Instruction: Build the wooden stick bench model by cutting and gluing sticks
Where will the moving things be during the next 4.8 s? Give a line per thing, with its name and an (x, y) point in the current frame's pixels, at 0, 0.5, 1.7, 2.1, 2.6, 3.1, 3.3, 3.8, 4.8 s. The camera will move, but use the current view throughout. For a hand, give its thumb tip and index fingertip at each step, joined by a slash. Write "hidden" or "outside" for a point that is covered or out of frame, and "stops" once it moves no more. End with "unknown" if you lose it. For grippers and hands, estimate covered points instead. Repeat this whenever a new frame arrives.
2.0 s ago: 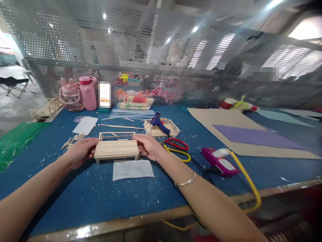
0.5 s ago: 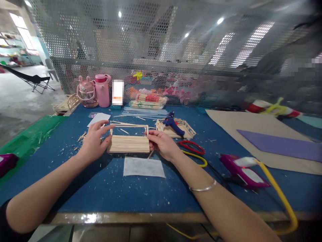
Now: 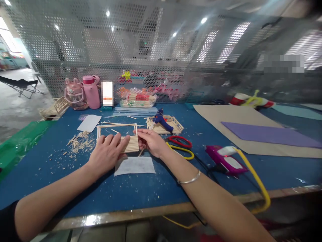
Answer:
left hand: (124, 153)/(128, 137) (124, 152)/(128, 137) (105, 132)/(106, 139) (103, 134)/(103, 139) (102, 138)/(104, 139) (102, 138)/(103, 139) (99, 134)/(98, 133) (124, 152)/(130, 139) (122, 150)/(130, 139)
right hand: (136, 133)/(133, 133) (134, 133)/(135, 140) (134, 135)/(138, 141) (135, 133)/(139, 139) (135, 134)/(139, 139) (135, 135)/(139, 139) (135, 135)/(139, 139) (134, 135)/(139, 140) (163, 122)/(162, 120)

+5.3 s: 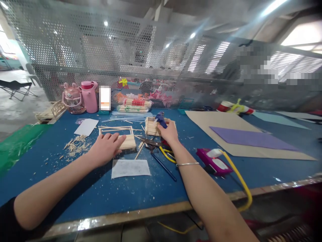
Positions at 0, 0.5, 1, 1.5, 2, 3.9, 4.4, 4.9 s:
blue hot glue gun: (162, 121) (173, 121) (184, 106) (157, 117) (152, 126) (156, 132) (144, 130) (137, 136)
thin wooden stick: hidden hidden (123, 135) (89, 132) (95, 140) hidden (101, 139) (104, 142)
left hand: (119, 149)/(125, 137) (120, 151)/(125, 140) (116, 136)/(118, 140) (94, 133)/(97, 141) (103, 144)/(96, 154) unknown
right hand: (159, 125)/(163, 121) (171, 114)/(168, 121) (179, 114)/(185, 103) (154, 120)/(152, 125) (153, 130)/(157, 140) (159, 133)/(163, 141) (144, 134)/(142, 142) (138, 143)/(131, 138)

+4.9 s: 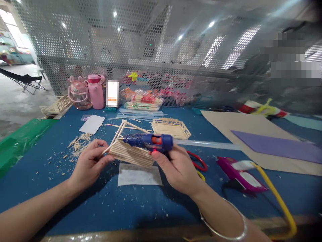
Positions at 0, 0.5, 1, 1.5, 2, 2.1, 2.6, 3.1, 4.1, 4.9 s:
wooden stick bench model: (132, 148) (132, 148) (124, 148) (124, 149) (124, 149) (124, 149) (124, 149) (124, 149) (126, 149) (125, 143)
blue hot glue gun: (151, 142) (156, 140) (170, 124) (167, 125) (168, 128) stops
thin wooden stick: (111, 145) (110, 144) (102, 145) (104, 137) (125, 136) (128, 135) (120, 140) (124, 142) hidden hidden
left hand: (112, 154)/(114, 155) (112, 154)/(113, 155) (109, 151)/(100, 164) (96, 146)/(100, 145) (104, 137)/(111, 131) (87, 128)/(93, 123) (88, 140)/(102, 137) (93, 145)/(108, 143) (110, 149)/(107, 153) (109, 145)/(106, 149)
right hand: (152, 152)/(143, 144) (158, 147)/(151, 141) (172, 127)/(170, 119) (166, 127)/(160, 121) (148, 140)/(142, 139) (148, 137)/(143, 137) (142, 138)/(136, 138) (146, 139)/(136, 140) (142, 146)/(145, 138) (145, 139)/(145, 143)

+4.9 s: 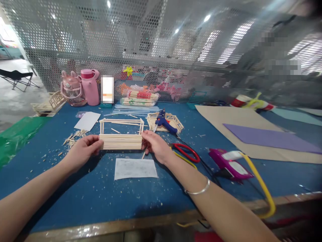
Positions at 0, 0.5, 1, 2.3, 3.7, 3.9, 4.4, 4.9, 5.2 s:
wooden stick bench model: (121, 138) (122, 137) (121, 139) (117, 139) (117, 144) stops
thin wooden stick: hidden hidden hidden hidden (139, 126) (138, 132) (146, 138) (147, 146) (131, 131)
left hand: (105, 140)/(102, 144) (105, 140)/(102, 143) (101, 136)/(100, 141) (106, 148)/(100, 140) (102, 145)/(103, 150) (101, 143)/(101, 153) (110, 152)/(103, 154) (108, 146)/(108, 149) (97, 136)/(99, 139)
right hand: (141, 133)/(141, 137) (140, 133)/(141, 135) (135, 146)/(138, 137) (142, 126)/(139, 121) (126, 136)/(131, 131) (122, 144)/(127, 140) (128, 142)/(129, 142) (126, 145)/(125, 144) (150, 123)/(148, 128)

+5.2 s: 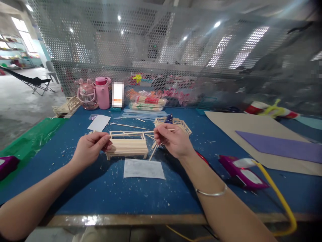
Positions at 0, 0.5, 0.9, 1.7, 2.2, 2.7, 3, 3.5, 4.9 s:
thin wooden stick: (141, 132) (135, 133) (130, 138) (127, 139) hidden hidden hidden hidden hidden
left hand: (110, 136)/(111, 139) (97, 128)/(98, 126) (103, 134)/(105, 134) (109, 137)/(111, 141) (109, 139)/(110, 141) (109, 137)/(110, 138) (109, 137)/(110, 138) (105, 135)/(104, 139) (89, 122)/(91, 126)
right hand: (159, 126)/(156, 131) (152, 132)/(150, 135) (146, 138)/(143, 140) (147, 139)/(146, 140) stops

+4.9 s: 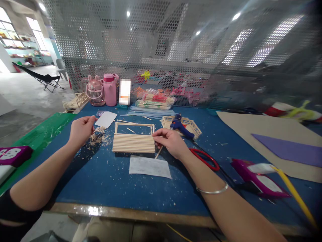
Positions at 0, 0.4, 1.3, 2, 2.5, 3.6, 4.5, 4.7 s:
left hand: (97, 118)/(98, 121) (97, 119)/(100, 116) (142, 149)/(145, 136) (143, 150)/(146, 135) (143, 150)/(145, 133) (145, 140)/(147, 123) (142, 140)/(144, 140) (141, 141)/(144, 142)
right hand: (153, 138)/(153, 137) (153, 138)/(153, 137) (165, 129)/(166, 124) (159, 134)/(157, 131) (157, 137)/(157, 139) (154, 135)/(151, 138) (187, 162)/(199, 170) (193, 163)/(195, 167)

